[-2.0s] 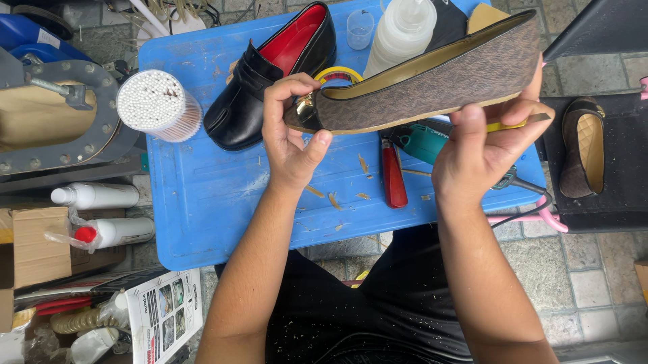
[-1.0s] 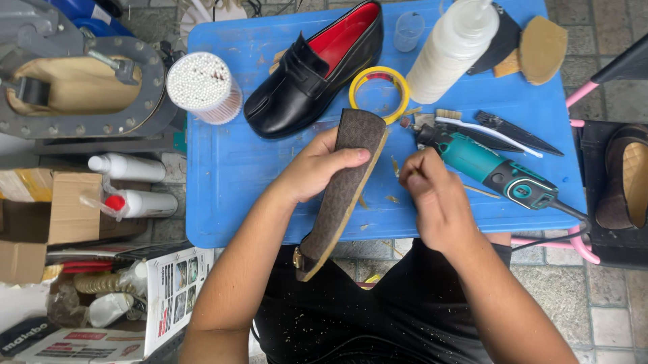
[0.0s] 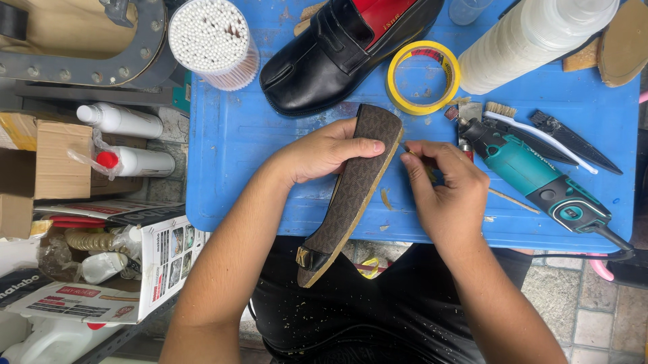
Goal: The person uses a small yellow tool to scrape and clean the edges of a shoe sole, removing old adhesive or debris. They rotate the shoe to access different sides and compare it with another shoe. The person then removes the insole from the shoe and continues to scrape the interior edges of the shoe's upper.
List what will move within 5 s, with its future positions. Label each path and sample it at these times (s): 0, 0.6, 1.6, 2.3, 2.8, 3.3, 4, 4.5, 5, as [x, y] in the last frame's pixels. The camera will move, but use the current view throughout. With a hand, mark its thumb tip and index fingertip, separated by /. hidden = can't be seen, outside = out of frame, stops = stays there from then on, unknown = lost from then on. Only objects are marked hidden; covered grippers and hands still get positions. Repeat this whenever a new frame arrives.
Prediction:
small yellow craft knife: [427, 169] [411, 173] [412, 176] [403, 190] [409, 187] [412, 185] [405, 192] [402, 190] [413, 194]
right hand: [404, 158]/[412, 145] [397, 162]/[403, 157] [396, 163]/[402, 159] [386, 182]/[391, 177] [387, 180]/[393, 176] [391, 176]/[396, 172] [387, 182]/[393, 179] [386, 188]/[389, 177] [391, 180]/[389, 169]

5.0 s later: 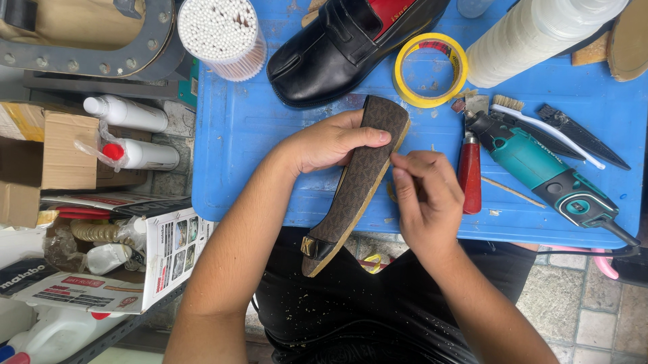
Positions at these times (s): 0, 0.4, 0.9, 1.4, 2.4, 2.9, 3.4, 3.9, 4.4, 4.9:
brown patterned wedge shoe: [357, 184] [356, 183] [358, 182] [357, 182] [358, 186] [350, 170] [377, 141] [374, 146] [365, 164] [369, 163]
small yellow craft knife: [417, 185] [404, 203] [398, 208] [396, 205] [402, 205] [425, 194] [430, 175] hidden hidden hidden
left hand: [384, 135]/[397, 131] [385, 135]/[395, 133] [386, 135]/[397, 133] [386, 135]/[396, 131] [387, 138]/[398, 134] [372, 111]/[386, 114] [365, 103]/[384, 78] [361, 182]/[342, 108] [364, 151]/[346, 133] [364, 168]/[343, 124]
right hand: [396, 172]/[394, 160] [386, 200]/[389, 191] [380, 201]/[384, 195] [380, 204]/[383, 196] [383, 203]/[385, 194] [408, 177]/[411, 165] [367, 204]/[376, 129] [386, 177]/[392, 155] [380, 186]/[388, 162] [385, 187]/[394, 160]

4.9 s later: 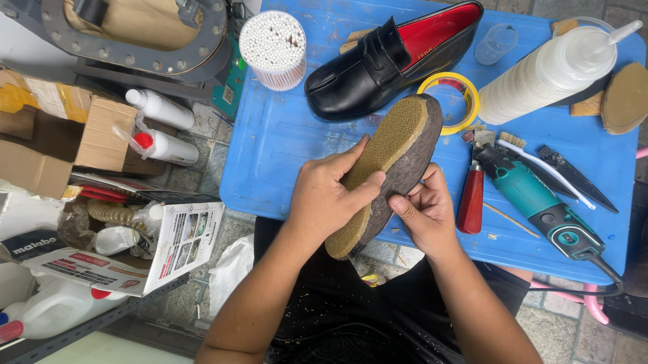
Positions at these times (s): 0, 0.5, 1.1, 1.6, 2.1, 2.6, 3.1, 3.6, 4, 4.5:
brown patterned wedge shoe: [385, 174] [417, 152] [434, 145] [429, 145] [401, 158] [421, 155] [425, 160] [430, 157] [399, 176] [448, 292]
left hand: [382, 177]/[367, 135] [380, 226]/[381, 151] [397, 184]/[385, 143] [383, 197]/[390, 138] [393, 172]/[378, 128] [367, 176]/[375, 142] [362, 235]/[379, 175] [392, 232]/[350, 139] [286, 139]/[309, 118] [500, 200]/[521, 197]
right hand: [396, 198]/[407, 175] [425, 180]/[439, 151] [408, 189]/[440, 146] [405, 193]/[430, 155] [397, 203]/[412, 161] [413, 191]/[422, 159] [428, 192]/[432, 154] [436, 189]/[437, 152] [468, 238]/[457, 183] outside/[507, 331]

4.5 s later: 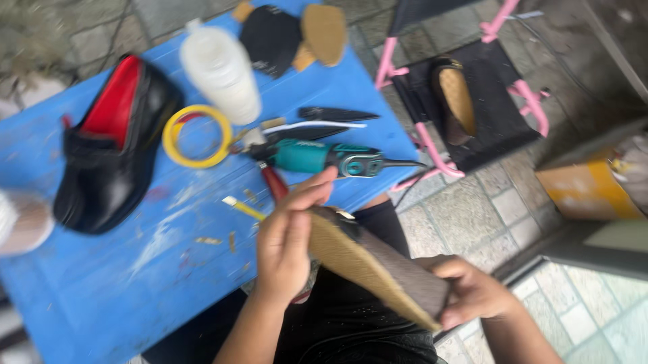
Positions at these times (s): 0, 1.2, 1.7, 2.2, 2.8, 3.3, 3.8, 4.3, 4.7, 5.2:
brown patterned wedge shoe: [375, 268] [528, 123] [528, 123] [528, 123] [528, 123] [580, 170] [447, 225] [422, 227] [414, 222] [426, 211]
brown patterned wedge shoe: hidden [483, 114] [512, 120] [444, 211] [442, 252] [428, 225] [356, 232] [342, 232] [344, 225] [262, 247]
left hand: [297, 216]/[319, 193] [237, 229]/[252, 241] [250, 228]/[261, 238] [327, 282]/[320, 255] [448, 270]/[435, 229] [431, 246]/[417, 194] [357, 238]/[344, 197] [346, 236]/[332, 195] [335, 227]/[332, 190] [277, 255]/[254, 219]
right hand: [447, 316]/[423, 273] [496, 148]/[517, 138] [500, 154]/[499, 151] [472, 284]/[417, 239] [503, 155]/[537, 141] [556, 235]/[523, 190] [462, 272]/[403, 221] [433, 268]/[392, 217] [447, 253]/[387, 212] [456, 248]/[392, 200]

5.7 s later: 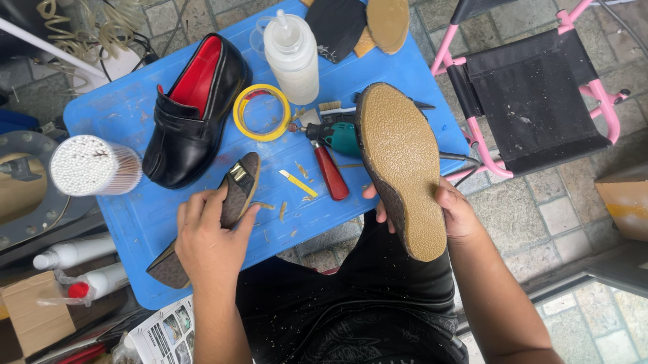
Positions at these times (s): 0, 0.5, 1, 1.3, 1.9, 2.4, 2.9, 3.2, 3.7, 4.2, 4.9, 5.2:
brown patterned wedge shoe: [402, 170] [368, 176] [311, 188] [297, 181] [284, 163] [276, 163] [285, 165] [289, 165] [290, 163] [282, 182] [252, 176] [259, 173]
brown patterned wedge shoe: [208, 220] [221, 231] [226, 242] stops
tan rubber half-sole piece: [388, 22] [388, 22] [388, 22] [388, 22] [388, 22] [388, 22] [388, 22] [388, 22] [388, 22] [388, 22] [389, 16] [427, 68]
left hand: [257, 209]/[228, 189] [284, 225]/[258, 207] [249, 180]/[243, 150] [246, 225]/[224, 175] [241, 210]/[210, 168] [257, 204]/[197, 171] [265, 198]/[210, 175] [264, 196]/[212, 175] [263, 195]/[213, 173] [250, 228]/[221, 202] [277, 211]/[229, 196] [280, 202]/[231, 183]
right hand: [443, 192]/[380, 166] [416, 172]/[350, 171] [398, 201]/[360, 170] [370, 195]/[376, 139] [343, 170]/[349, 124] [340, 171]/[348, 123] [343, 172]/[362, 123] [342, 168]/[370, 124] [344, 173]/[370, 122] [334, 182]/[346, 133] [400, 51]/[406, 17] [454, 55]/[446, 58]

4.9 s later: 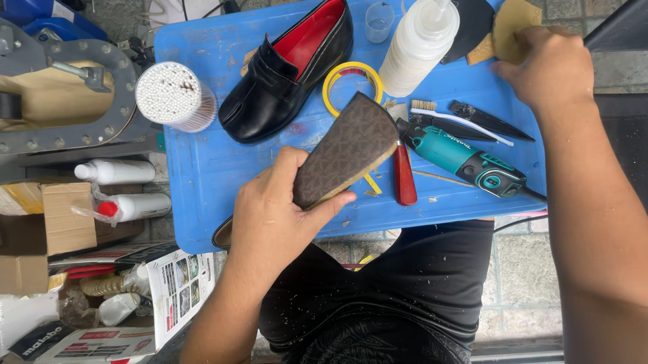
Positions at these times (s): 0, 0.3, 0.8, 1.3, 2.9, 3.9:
brown patterned wedge shoe: [342, 154] [350, 153] [344, 170] [333, 170] [245, 217] [255, 199]
tan rubber half-sole piece: [514, 27] [557, 98] [420, 176] [422, 153] [299, 204] [299, 204]
left hand: [351, 196]/[310, 165] [357, 188]/[317, 153] [381, 195]/[346, 147] [363, 194]/[329, 161] [261, 238]/[245, 204] [261, 218]/[259, 191]
right hand: [509, 69]/[532, 34] [595, 95]/[584, 95] [427, 180]/[440, 156] [402, 190]/[450, 117] [450, 161]/[471, 118] [308, 207]/[283, 174]

